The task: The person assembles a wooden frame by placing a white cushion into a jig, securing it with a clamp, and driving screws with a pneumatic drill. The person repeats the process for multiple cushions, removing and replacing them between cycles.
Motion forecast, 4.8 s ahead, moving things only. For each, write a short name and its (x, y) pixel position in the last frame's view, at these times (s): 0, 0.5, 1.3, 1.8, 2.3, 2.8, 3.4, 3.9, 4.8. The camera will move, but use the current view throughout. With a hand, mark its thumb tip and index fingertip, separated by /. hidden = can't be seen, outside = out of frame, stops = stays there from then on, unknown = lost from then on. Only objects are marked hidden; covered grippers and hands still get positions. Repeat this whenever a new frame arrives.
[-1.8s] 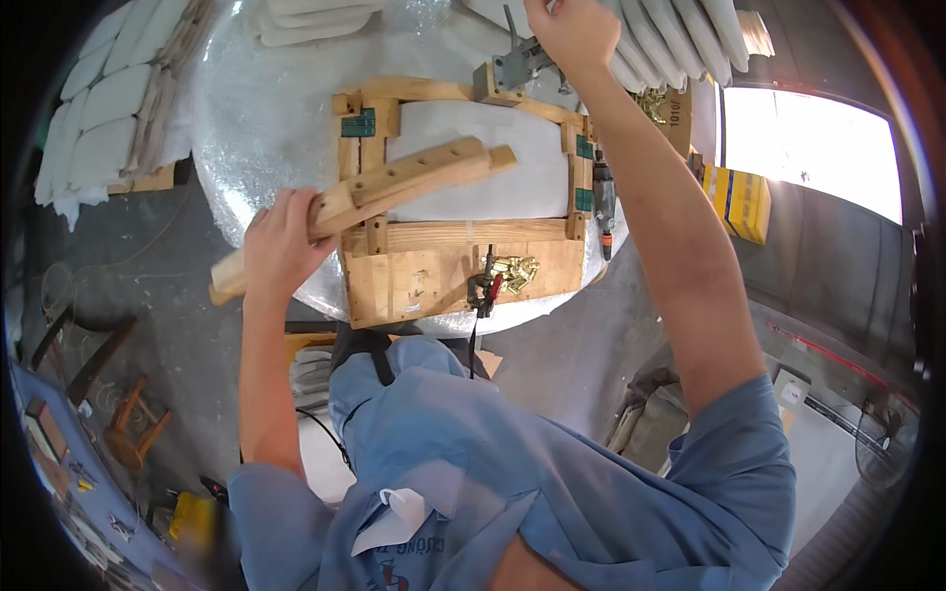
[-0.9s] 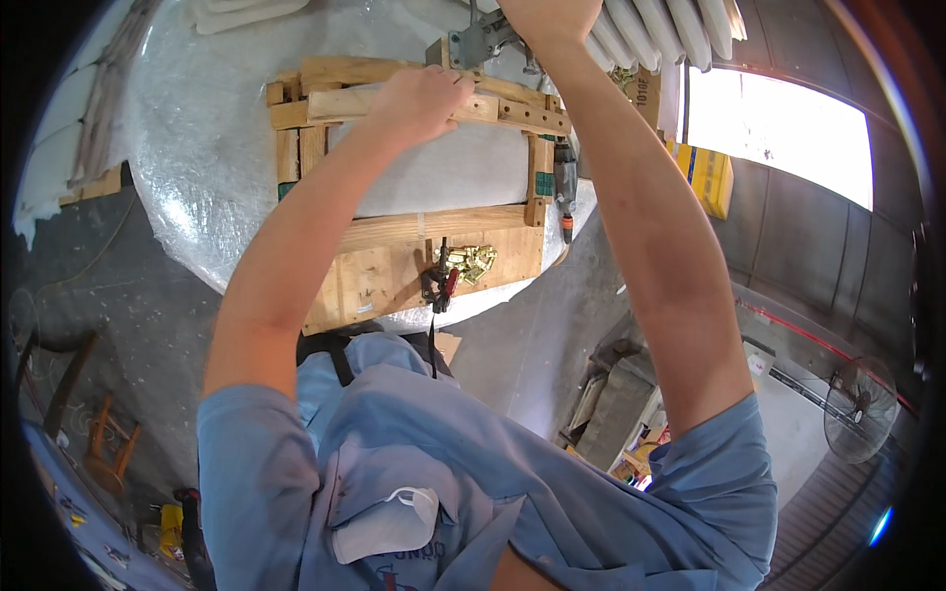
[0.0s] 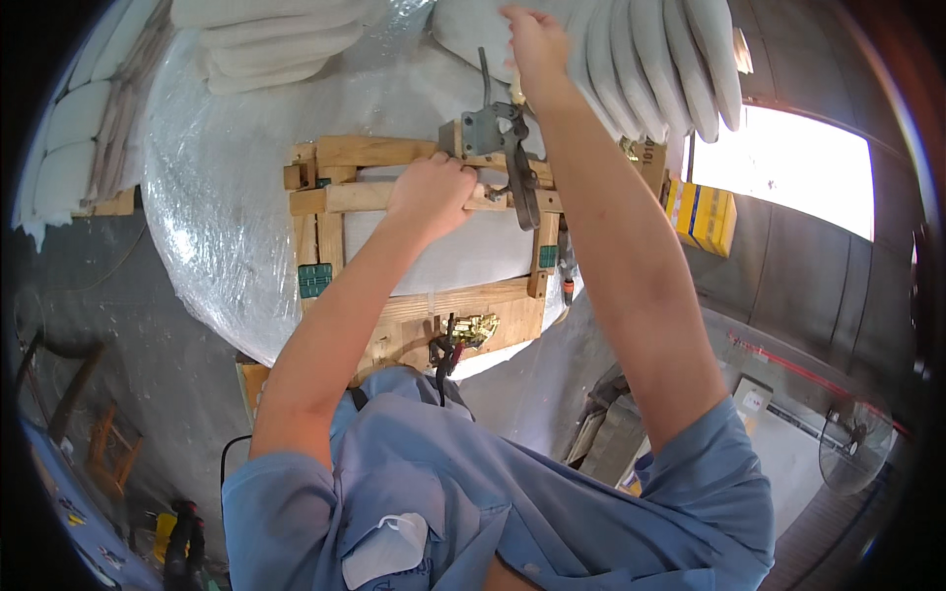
curved wooden bar with holes: (429, 197) (433, 201) (461, 178) stops
metal toggle clamp with yellow handle: (513, 136) (507, 137) (491, 131) stops
small brass bracket: hidden hidden hidden hidden hidden hidden (383, 269) (330, 209) (306, 227)
left hand: (462, 209)/(454, 186) (460, 213)/(452, 190) (432, 353)/(430, 342) (481, 323)/(478, 313) (461, 307)/(458, 297) (483, 296)/(479, 294) (388, 271)/(371, 264) (328, 221)/(328, 202) (326, 222)/(313, 229)
right hand: (505, 6)/(510, 8) (468, 46)/(470, 61) (496, 317)/(503, 300) (475, 309)/(481, 301) (478, 309)/(482, 298) (482, 304)/(486, 294) (482, 299)/(486, 292) (492, 297)/(489, 292) (512, 274)/(511, 270)

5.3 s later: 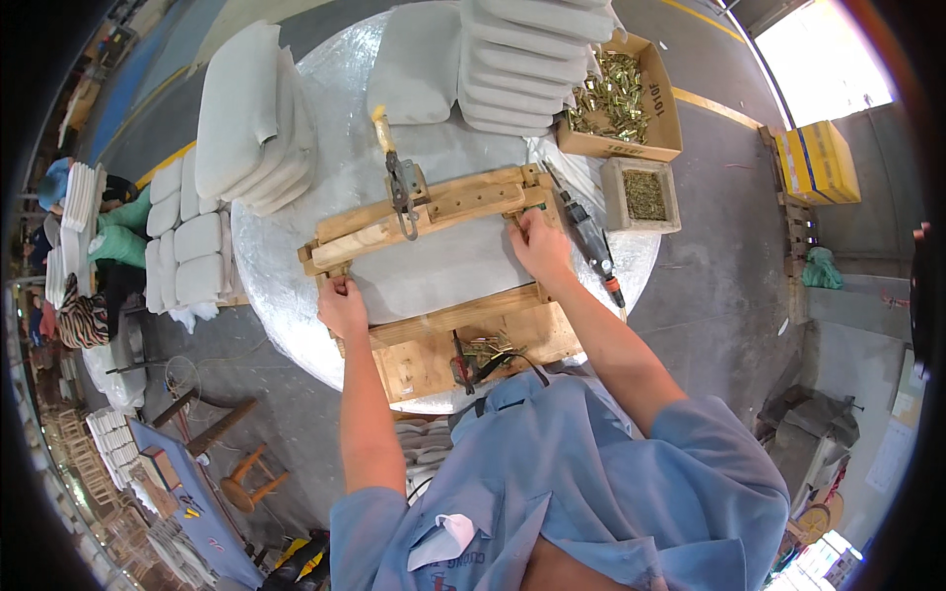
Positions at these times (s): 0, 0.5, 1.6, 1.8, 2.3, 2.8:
left hand: (348, 280)/(347, 283) (352, 276)/(350, 281) (409, 387)/(407, 391) (410, 386)/(410, 389) (411, 470)/(414, 465) (407, 495)/(408, 492)
right hand: (516, 228)/(526, 226) (518, 230)/(527, 228) (467, 378)/(466, 369) (484, 388)/(482, 380) (477, 418)/(477, 413) (436, 392)/(449, 394)

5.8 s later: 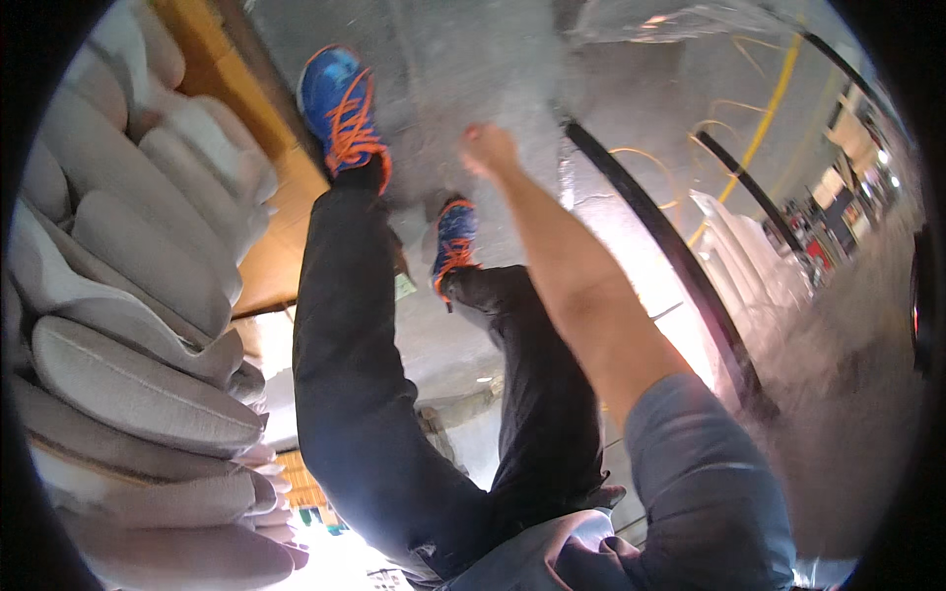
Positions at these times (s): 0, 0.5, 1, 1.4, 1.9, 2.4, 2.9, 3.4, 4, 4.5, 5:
right hand: (460, 151)/(462, 151) (410, 366)/(421, 362) outside outside (750, 567)/(764, 545) (763, 538)/(775, 514) (728, 485)/(727, 463) (744, 479)/(741, 460) (734, 483)/(731, 463) (718, 485)/(714, 466) (722, 484)/(720, 462)

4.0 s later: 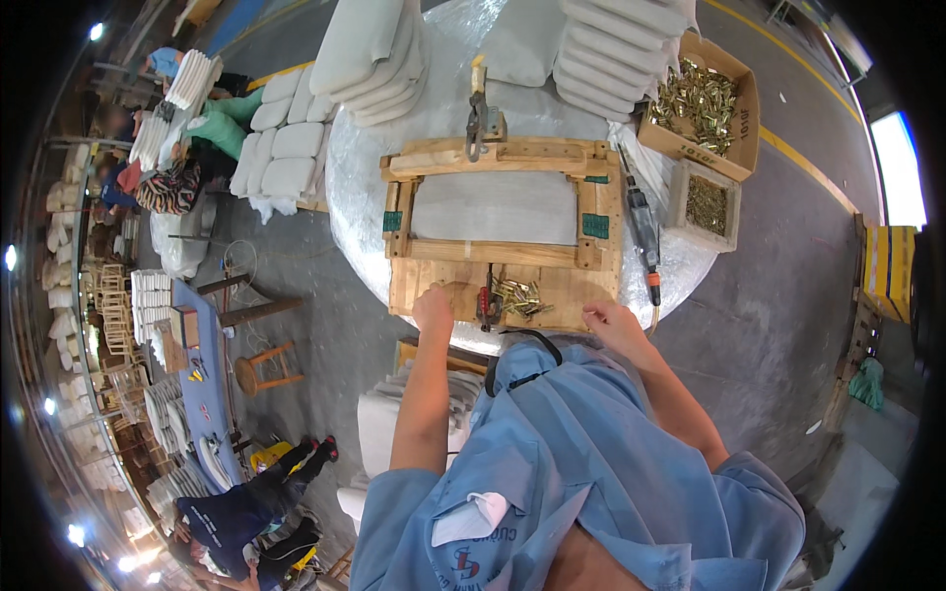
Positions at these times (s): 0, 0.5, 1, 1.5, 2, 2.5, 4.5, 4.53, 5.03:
handful of small screws: hidden hidden (416, 302) hidden hidden hidden (478, 326) (479, 327) hidden
left hand: (440, 301)/(437, 296) (434, 281)/(433, 284) (396, 289)/(407, 290) (345, 319)/(341, 308) (380, 307)/(393, 291) (405, 304)/(425, 296) (473, 292)/(486, 294) (477, 290)/(489, 293) (473, 279)/(476, 281)
right hand: (587, 316)/(587, 312) (592, 328)/(592, 323) (588, 325)/(588, 319) (566, 324)/(565, 319) (459, 297)/(460, 288) (460, 293)/(466, 288) (485, 298)/(490, 295) (489, 298)/(493, 295) (658, 226)/(635, 220)

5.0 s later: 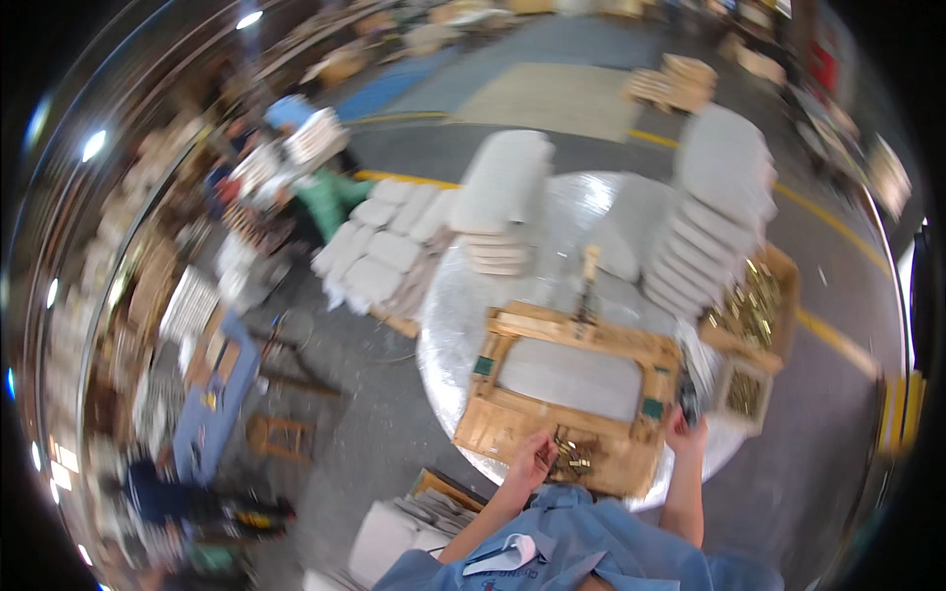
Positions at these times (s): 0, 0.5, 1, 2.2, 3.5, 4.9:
gray and orange pneumatic drill: (687, 399) (691, 387) (701, 450) (670, 456) (705, 429) (718, 376)
left hand: (540, 434)/(542, 437) (528, 436)/(532, 437) (537, 447)/(543, 447) (566, 455)/(570, 455) (581, 426)/(586, 427) (625, 402)/(639, 384)
right hand: (700, 410)/(681, 405) (707, 398)/(693, 393) (713, 442)/(701, 441) (669, 449)/(671, 443) (710, 425)/(709, 404) (696, 368)/(721, 354)

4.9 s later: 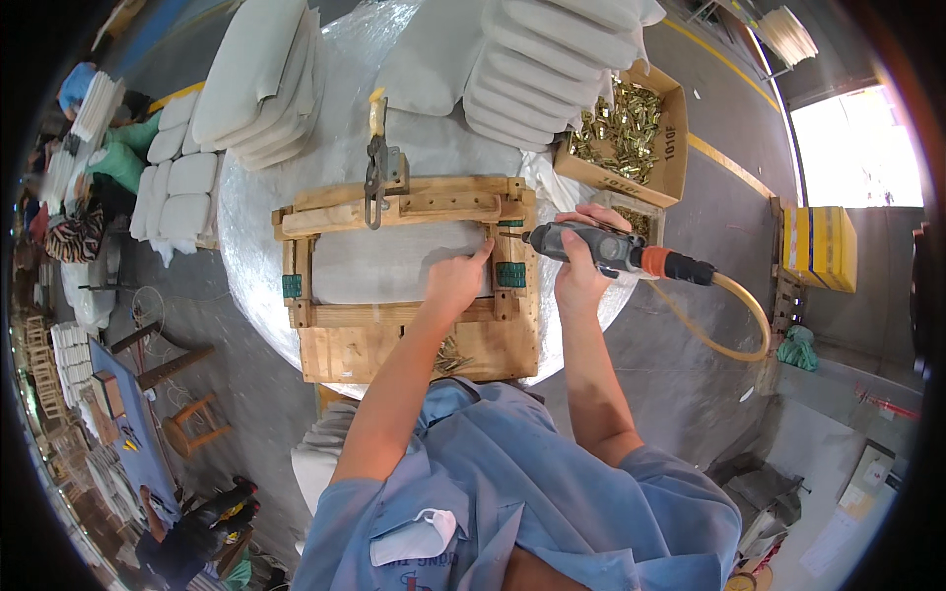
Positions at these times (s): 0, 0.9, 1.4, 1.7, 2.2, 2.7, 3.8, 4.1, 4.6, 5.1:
gray and orange pneumatic drill: (599, 248) (572, 235) (572, 233) (570, 235) (552, 229) (552, 205) (593, 360) (596, 364) (598, 350) (597, 339)
left hand: (475, 268)/(487, 242) (482, 262)/(490, 245) (482, 260)/(491, 244) (482, 261)/(490, 245) (483, 260)/(491, 244) (482, 262)/(490, 246) (425, 304)/(450, 288) (442, 319)/(453, 313) (433, 309)/(434, 300) (431, 304)/(435, 289)
right hand: (561, 236)/(598, 212) (532, 224)/(564, 201) (533, 223)/(566, 201) (534, 222)/(567, 203) (509, 218)/(539, 194) (506, 204)/(526, 183) (560, 350)/(597, 320) (565, 355)/(601, 325) (569, 340)/(604, 313) (566, 329)/(599, 303)

